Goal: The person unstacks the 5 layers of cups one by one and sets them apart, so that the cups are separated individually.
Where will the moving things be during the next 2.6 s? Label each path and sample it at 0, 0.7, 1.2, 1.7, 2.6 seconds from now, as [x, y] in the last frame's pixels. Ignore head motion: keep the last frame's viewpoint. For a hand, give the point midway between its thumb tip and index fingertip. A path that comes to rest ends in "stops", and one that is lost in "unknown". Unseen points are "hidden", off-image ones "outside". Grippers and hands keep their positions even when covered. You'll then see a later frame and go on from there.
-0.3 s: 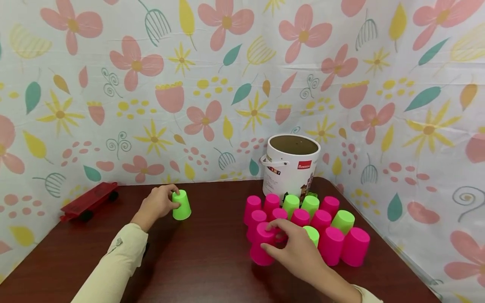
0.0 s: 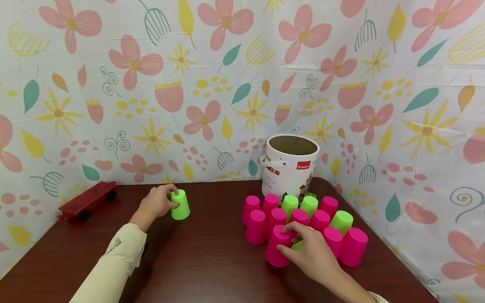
green plastic cup: [180, 205] [180, 205] [182, 206] [192, 212] [235, 238]
left hand: [186, 200] [187, 201] [189, 201] [199, 208] [243, 234]

